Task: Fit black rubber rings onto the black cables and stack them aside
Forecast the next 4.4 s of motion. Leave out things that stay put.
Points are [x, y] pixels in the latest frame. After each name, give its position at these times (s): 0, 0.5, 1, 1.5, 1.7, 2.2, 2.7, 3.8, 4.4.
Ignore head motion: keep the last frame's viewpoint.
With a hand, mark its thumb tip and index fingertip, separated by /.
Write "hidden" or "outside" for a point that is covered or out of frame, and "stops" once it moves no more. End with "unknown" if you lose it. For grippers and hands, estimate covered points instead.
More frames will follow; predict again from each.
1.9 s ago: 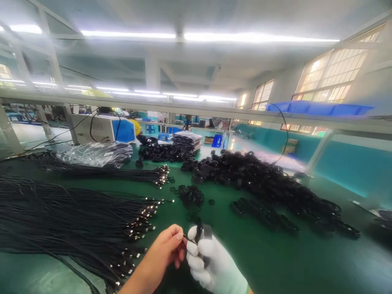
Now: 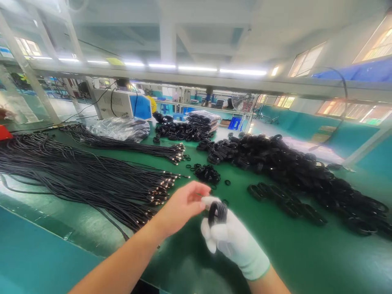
black cable: [217, 214] [209, 218] [205, 209] [205, 210] [204, 211] [203, 215] [203, 217] [247, 199] [262, 210]
left hand: [206, 207]/[213, 193] [206, 207]/[214, 200] [207, 214]/[202, 218] [205, 216]/[200, 220] [201, 209]/[200, 211] [194, 207]/[202, 207] [194, 204]/[203, 203] [193, 198]/[195, 196] [197, 202]/[198, 200]
right hand: [212, 231]/[202, 203] [214, 202]/[197, 213] [199, 223]/[195, 209] [200, 226]/[193, 211] [201, 226]/[195, 212] [198, 229]/[194, 212] [203, 220]/[193, 211] [243, 213]/[244, 196] [268, 218]/[267, 196]

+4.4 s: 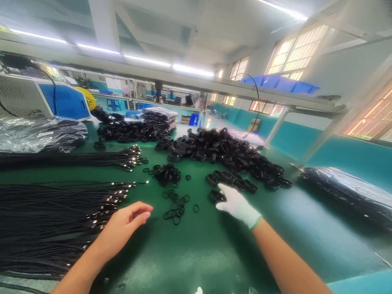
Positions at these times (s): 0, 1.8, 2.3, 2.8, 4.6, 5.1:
black cable: hidden outside outside [133, 246] [181, 233] [176, 242]
left hand: [152, 213]/[155, 209] outside outside [127, 245]/[130, 243] [167, 204]/[169, 212] [167, 235]/[164, 237]

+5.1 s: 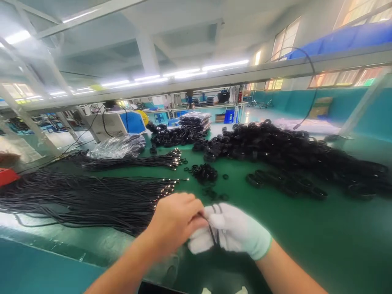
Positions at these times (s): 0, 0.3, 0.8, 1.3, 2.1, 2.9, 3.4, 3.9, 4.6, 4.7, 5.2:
black cable: [213, 229] [214, 230] [209, 226] [215, 216] [206, 226] [195, 244] [199, 248] [197, 231] [198, 241] [200, 244] [199, 244]
left hand: [206, 221]/[203, 223] [200, 203]/[203, 211] [201, 230]/[198, 233] [188, 218]/[191, 227] [182, 216]/[185, 224] [193, 231]/[189, 228] [192, 228]/[192, 228] [190, 221]/[195, 221] [195, 236]/[196, 235] [192, 237]/[199, 236] [198, 239]/[210, 235]
right hand: [212, 216]/[197, 217] [214, 220]/[191, 213] [202, 217]/[193, 214] [214, 202]/[202, 196] [203, 209]/[194, 201] [190, 236]/[179, 233] [194, 237]/[184, 245] [192, 237]/[184, 248] [192, 262]/[191, 285] [194, 266]/[192, 288] [194, 263]/[189, 280]

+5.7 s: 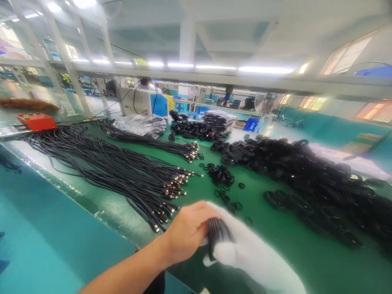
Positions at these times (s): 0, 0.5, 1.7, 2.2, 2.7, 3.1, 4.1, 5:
black cable: [218, 236] [215, 236] [220, 228] [252, 206] [236, 209] [243, 214] [229, 223] [220, 217]
left hand: [208, 221]/[223, 225] [207, 217]/[212, 215] [208, 214]/[213, 210] [215, 212]/[216, 213] [216, 206]/[214, 214] [216, 217]/[209, 220] [208, 221]/[209, 231] [213, 203]/[224, 202]

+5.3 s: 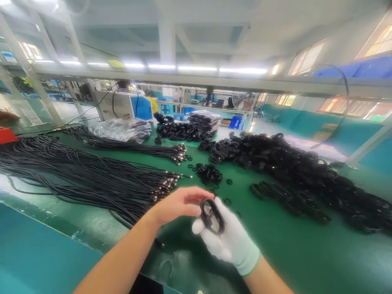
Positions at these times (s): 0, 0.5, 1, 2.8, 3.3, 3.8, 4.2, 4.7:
black cable: [212, 216] [203, 206] [203, 214] hidden hidden hidden hidden hidden
black cable: hidden hidden hidden [119, 185] [119, 174] [196, 207] [206, 245] [210, 214]
left hand: [203, 211]/[214, 196] [205, 210]/[202, 213] [195, 208]/[201, 203] [120, 187]/[120, 183] [115, 176]/[120, 175] [168, 186]/[174, 187] [195, 220]/[197, 225] [201, 199]/[204, 204]
right hand: [216, 197]/[198, 216] [203, 219]/[198, 201] [202, 226]/[196, 209] unknown

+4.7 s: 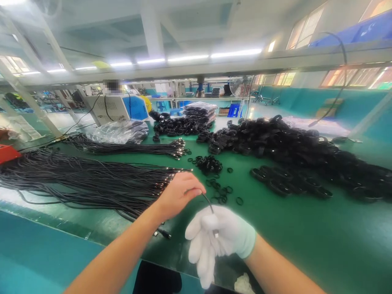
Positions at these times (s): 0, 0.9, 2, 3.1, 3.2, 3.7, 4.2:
black cable: [209, 204] [213, 221] [224, 213] [218, 207] [215, 208] [204, 240] [221, 202]
right hand: [204, 220]/[190, 237] [215, 213]/[193, 217] [228, 206]/[202, 195] unknown

